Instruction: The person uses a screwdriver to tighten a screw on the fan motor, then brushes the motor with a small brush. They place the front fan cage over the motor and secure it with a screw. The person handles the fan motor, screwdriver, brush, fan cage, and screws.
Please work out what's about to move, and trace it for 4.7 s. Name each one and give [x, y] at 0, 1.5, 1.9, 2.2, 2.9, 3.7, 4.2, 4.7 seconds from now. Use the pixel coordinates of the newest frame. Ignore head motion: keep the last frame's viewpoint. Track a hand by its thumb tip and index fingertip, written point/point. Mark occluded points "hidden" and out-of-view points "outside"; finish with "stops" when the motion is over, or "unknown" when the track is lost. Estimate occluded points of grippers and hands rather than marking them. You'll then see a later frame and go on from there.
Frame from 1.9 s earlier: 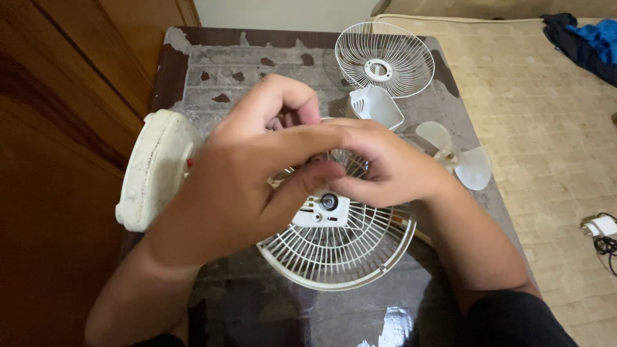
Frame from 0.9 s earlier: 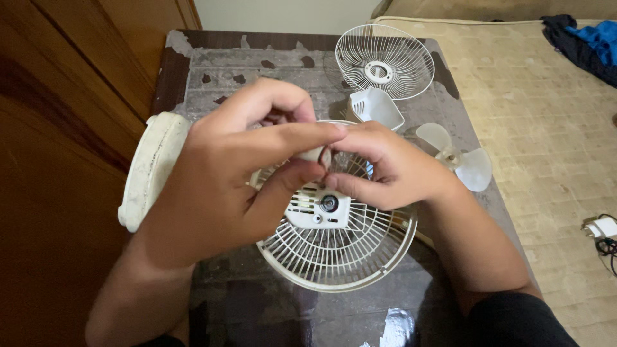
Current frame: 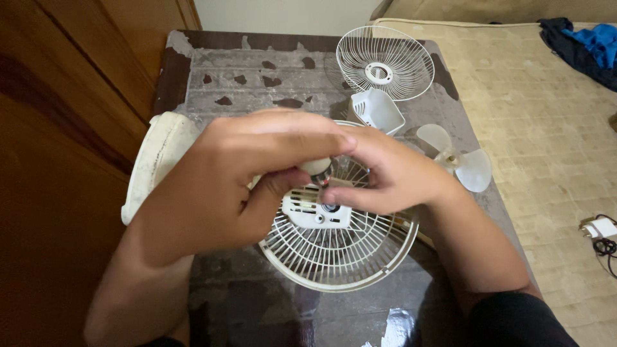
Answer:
screwdriver with stars-and-stripes handle: [319, 173] [302, 163] [318, 155] [306, 156] [308, 148] [311, 160] [288, 180] [332, 140]
left hand: [298, 167]/[345, 143] [323, 215]/[324, 183] [320, 224]/[327, 177] [315, 230]/[318, 203] [324, 216]/[326, 169] [320, 219]/[327, 181] [320, 219]/[322, 176] [312, 235]/[321, 179]
right hand: [327, 201]/[302, 150] [287, 189]/[278, 164] [321, 157]/[302, 146] [306, 168]/[294, 174] [288, 163]/[289, 160] [309, 187]/[300, 178] [263, 204]/[267, 174] [310, 155]/[316, 119]

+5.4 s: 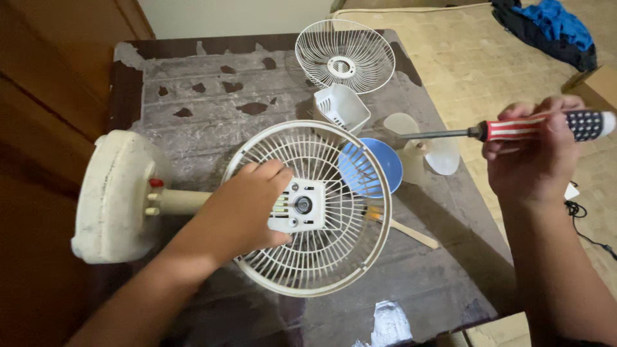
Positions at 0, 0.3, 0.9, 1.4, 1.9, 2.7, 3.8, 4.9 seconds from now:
screwdriver with stars-and-stripes handle: [506, 129] [451, 157] [438, 168] [433, 172] [434, 172] [430, 171] [508, 187] [438, 223]
small metal screw: hidden hidden hidden hidden hidden [365, 172] [397, 188] [338, 238]
left hand: [283, 242]/[292, 173] [283, 244]/[294, 173] [311, 250]/[320, 181] [317, 237]/[327, 179] [317, 238]/[327, 179] [316, 239]/[327, 178] [317, 225]/[325, 176] [345, 257]/[335, 237]
right hand: [549, 119]/[543, 123] [476, 152]/[482, 141] [454, 165]/[463, 151] [444, 172]/[455, 156] [445, 174]/[455, 157] [440, 173]/[451, 158] [567, 192]/[543, 178] [503, 230]/[468, 207]

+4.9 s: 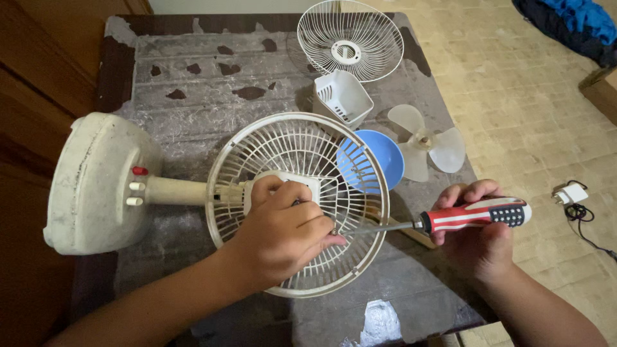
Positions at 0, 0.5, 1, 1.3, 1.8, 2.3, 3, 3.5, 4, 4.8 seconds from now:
screwdriver with stars-and-stripes handle: [439, 221] [438, 224] [438, 231] [432, 232] [422, 229] [422, 210] [279, 161] [259, 176] [233, 206] [310, 173]
small metal screw: [334, 232] [336, 234] hidden hidden hidden [316, 211] hidden hidden hidden [249, 241]
left hand: [340, 253]/[331, 231] [341, 248]/[322, 240] [342, 249]/[321, 242] [335, 249]/[319, 240] [328, 249]/[320, 235] [285, 207]/[299, 185] [297, 228]/[235, 73] [280, 226]/[230, 133] [255, 231]/[215, 173] [235, 208]/[228, 151]
right hand: [506, 232]/[471, 206] [503, 242]/[473, 204] [484, 247]/[471, 211] [465, 251]/[460, 210] [455, 250]/[453, 205] [438, 226]/[466, 181] [284, 186]/[280, 90] [277, 197]/[261, 115] [259, 230]/[215, 151] [308, 196]/[318, 120]

